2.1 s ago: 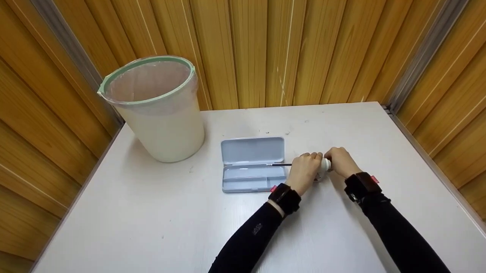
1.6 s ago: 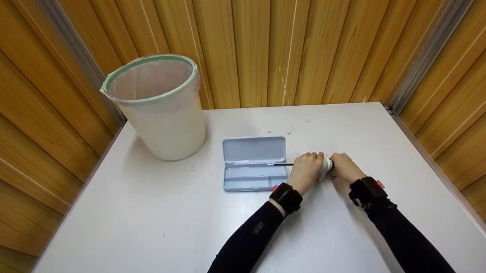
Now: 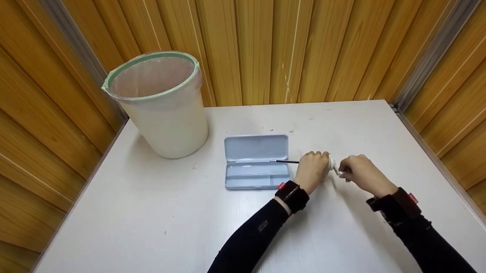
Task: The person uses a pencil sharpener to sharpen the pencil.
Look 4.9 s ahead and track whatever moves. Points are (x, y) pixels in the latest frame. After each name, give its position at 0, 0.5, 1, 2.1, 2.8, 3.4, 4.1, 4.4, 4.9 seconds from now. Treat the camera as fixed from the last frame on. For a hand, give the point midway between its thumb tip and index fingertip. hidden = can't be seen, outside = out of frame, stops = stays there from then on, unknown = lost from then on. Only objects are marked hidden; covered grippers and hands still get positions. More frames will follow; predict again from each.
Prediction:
right hand: (343, 180) (344, 171) (342, 160) (337, 152) (336, 153) (335, 155) (335, 157) stops

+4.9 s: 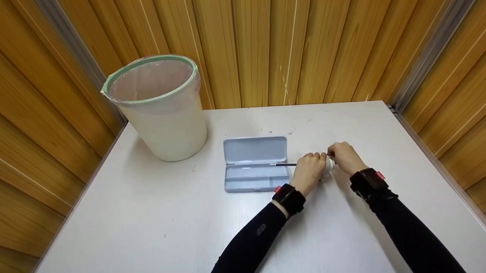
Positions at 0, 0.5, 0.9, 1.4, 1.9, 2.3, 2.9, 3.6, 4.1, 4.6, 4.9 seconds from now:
right hand: (333, 161) (334, 172) (332, 169) (333, 174) (334, 178) (336, 182) (338, 185) (342, 183) (345, 169) (344, 159) (341, 154)

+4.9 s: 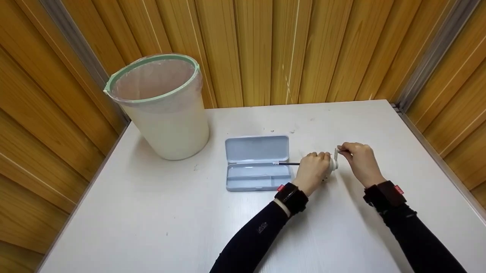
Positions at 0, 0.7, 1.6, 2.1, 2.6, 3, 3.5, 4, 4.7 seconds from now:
right hand: (343, 154) (338, 156) (339, 172) (337, 177) (339, 182) (340, 184) (342, 185) (343, 185) (348, 178)

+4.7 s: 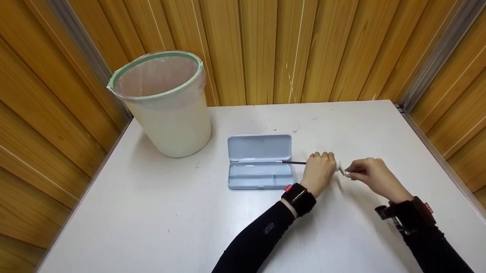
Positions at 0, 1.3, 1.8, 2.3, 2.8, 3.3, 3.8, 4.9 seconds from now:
right hand: (351, 178) (347, 155) (344, 152) (342, 152) (341, 157) (340, 162) unknown

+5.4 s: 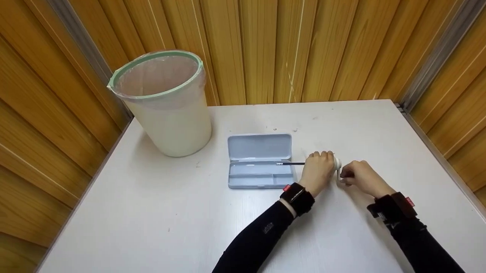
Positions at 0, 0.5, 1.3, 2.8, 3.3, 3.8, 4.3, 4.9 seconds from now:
right hand: (345, 184) (346, 184) (351, 176) (342, 167) (342, 173) (343, 180) (344, 184) (348, 183)

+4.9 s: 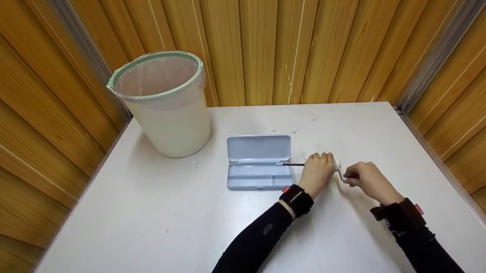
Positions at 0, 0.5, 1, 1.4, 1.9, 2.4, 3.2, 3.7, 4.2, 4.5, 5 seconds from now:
right hand: (347, 184) (351, 173) (349, 163) (345, 155) (342, 154) (339, 159) (341, 177) (346, 187) (349, 182) (349, 178) (347, 159)

